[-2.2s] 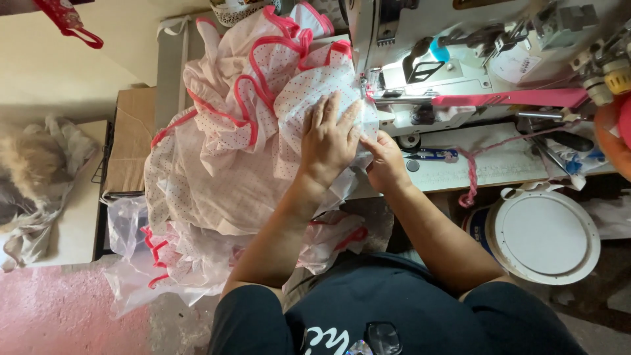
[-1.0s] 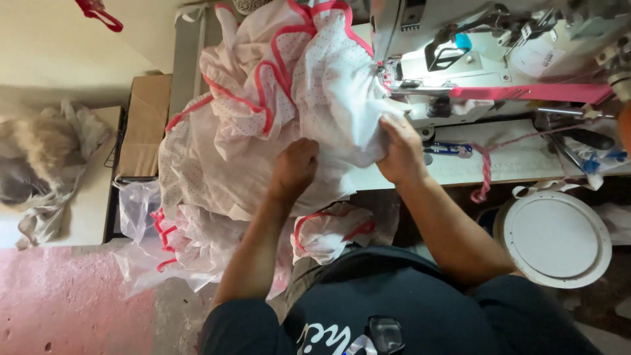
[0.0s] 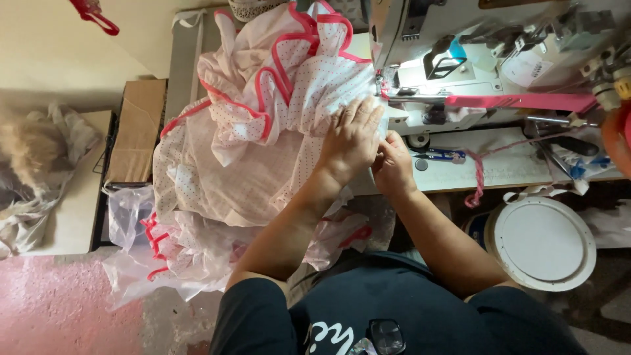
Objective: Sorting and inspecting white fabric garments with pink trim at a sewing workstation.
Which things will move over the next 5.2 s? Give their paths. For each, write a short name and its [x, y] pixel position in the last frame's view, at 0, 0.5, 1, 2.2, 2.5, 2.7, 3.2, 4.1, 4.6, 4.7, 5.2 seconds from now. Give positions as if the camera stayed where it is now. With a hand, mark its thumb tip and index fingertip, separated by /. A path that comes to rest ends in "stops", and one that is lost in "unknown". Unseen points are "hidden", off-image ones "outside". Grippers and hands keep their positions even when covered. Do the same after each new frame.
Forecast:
white dotted fabric panel: [333, 91] [347, 90] [349, 104] [330, 78] [331, 64] [326, 52] [334, 68] stops
white dotted fabric panel: hidden hidden hidden hidden hidden hidden [279, 177] [273, 174] [296, 317] [300, 279] [305, 165]
left hand: [377, 134]/[381, 107] [372, 127]/[384, 118] [350, 160]/[356, 155] [375, 112]/[368, 87] [373, 94]/[359, 69] [360, 79]/[354, 55] [327, 203]/[328, 197] [288, 183]/[277, 167] outside [230, 256]/[246, 254] [376, 144]/[382, 116]
right hand: [374, 140]/[378, 139] [365, 149]/[364, 144] [378, 145]/[379, 153] [382, 135]/[380, 138] [384, 142]/[380, 145] [385, 147]/[381, 149] [369, 153]/[366, 153] [289, 155]/[290, 157] outside [496, 258]/[433, 229] [373, 146]/[370, 152]

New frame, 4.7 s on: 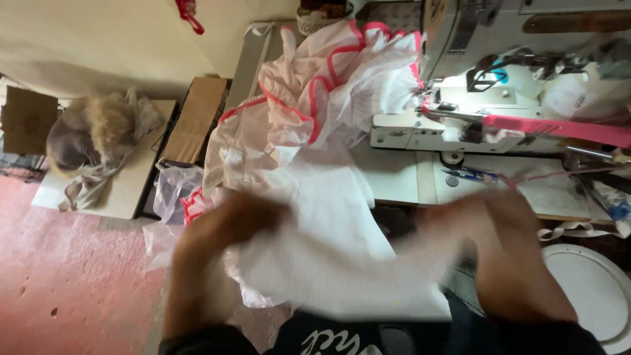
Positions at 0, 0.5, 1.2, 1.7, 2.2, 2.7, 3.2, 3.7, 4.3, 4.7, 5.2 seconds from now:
white dotted fabric panel: [330, 237] [341, 162] [348, 151] [371, 180] [400, 151] [390, 133] [388, 145] [387, 146] [376, 112] [382, 108] [388, 111]
left hand: [272, 212]/[285, 215] [412, 149]/[420, 124] [416, 131]/[418, 117] [416, 138]/[427, 126] [373, 179]/[376, 181] [408, 134]/[416, 117] [413, 116]/[407, 92] [407, 88]/[398, 63] [418, 140]/[426, 118] [414, 132]/[417, 121] [400, 152]/[411, 146]
right hand: [513, 235]/[457, 210] [407, 153]/[404, 159] [418, 143]/[413, 146] [402, 170]/[397, 167] [433, 147]/[427, 144] [409, 142]/[407, 141] [408, 144]/[399, 144] [401, 156]/[394, 146] [398, 162]/[392, 159] [397, 165]/[391, 163] [401, 171]/[394, 168]

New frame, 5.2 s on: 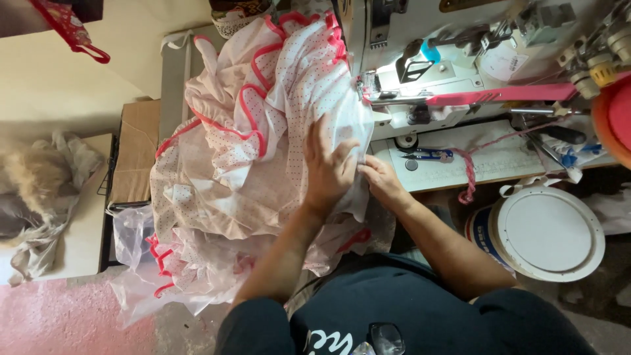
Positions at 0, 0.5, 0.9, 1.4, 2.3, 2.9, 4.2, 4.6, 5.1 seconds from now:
white dotted fabric panel: [330, 108] [343, 133] [348, 132] [336, 98] [315, 77] [316, 69] stops
white dotted fabric panel: hidden hidden hidden hidden hidden [269, 192] [323, 192] [337, 197] [339, 200]
left hand: [351, 151]/[360, 143] [347, 196]/[354, 186] [336, 190]/[349, 181] [321, 106]/[333, 111] [358, 102]/[351, 80] [319, 192]/[316, 186] [295, 156]/[303, 128] [351, 137]/[356, 111] [344, 135]/[353, 121]
right hand: [359, 165]/[351, 164] [388, 130]/[378, 137] [381, 155]/[378, 158] [372, 138]/[370, 138] [370, 136]/[366, 143] [380, 152]/[378, 157] [366, 106]/[372, 117] [364, 140]/[360, 140] [365, 137]/[358, 137]

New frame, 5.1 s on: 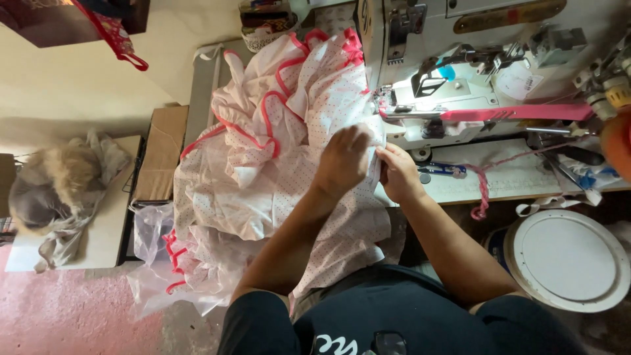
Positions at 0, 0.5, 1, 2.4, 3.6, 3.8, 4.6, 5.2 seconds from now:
white dotted fabric panel: [350, 207] [353, 206] [350, 197] [358, 169] [349, 154] [337, 127] [348, 139] [349, 139]
left hand: [359, 144]/[367, 132] [382, 138]/[385, 118] [377, 141]/[386, 131] [338, 167]/[347, 163] [359, 109]/[359, 93] [369, 145]/[379, 132] [374, 127]/[368, 108] [373, 139]/[384, 131]
right hand: [379, 148]/[372, 148] [380, 145]/[376, 154] [380, 139]/[376, 150] [394, 150]/[395, 152] [370, 147]/[370, 143] [373, 152]/[371, 152] [379, 148]/[375, 151] [375, 163]/[373, 169]

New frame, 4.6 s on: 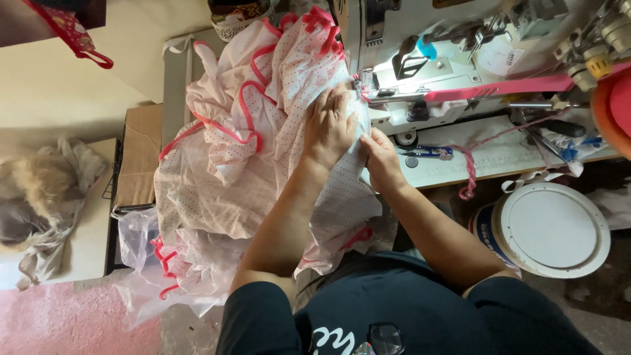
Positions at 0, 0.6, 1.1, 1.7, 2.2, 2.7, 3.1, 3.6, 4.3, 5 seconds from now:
white dotted fabric panel: [330, 128] [331, 128] [339, 127] [326, 98] [312, 86] [319, 96] [314, 104] stops
bunch of pink-trimmed white fabric: [235, 101] [235, 101] [235, 101] [235, 101] [235, 101] [235, 101] [228, 93] [233, 103] [244, 115] [224, 120]
stack of untrimmed white fabric: [222, 202] [222, 202] [222, 202] [222, 202] [222, 202] [222, 202] [222, 202] [222, 202] [248, 209] [234, 209]
left hand: [355, 114]/[348, 95] [355, 127]/[366, 117] [330, 165]/[342, 159] [354, 127]/[361, 119] [359, 116]/[351, 95] [312, 118]/[312, 99] [270, 125]/[239, 88] [230, 115]/[235, 101] [264, 120]/[246, 83] [219, 193]/[217, 188]
right hand: [363, 135]/[359, 138] [360, 151]/[358, 157] [379, 130]/[375, 139] [364, 131]/[364, 135] [370, 133]/[369, 140] [366, 157]/[365, 160] [300, 197]/[292, 179] [306, 201]/[304, 170] [351, 186]/[342, 187] [253, 174]/[239, 141]

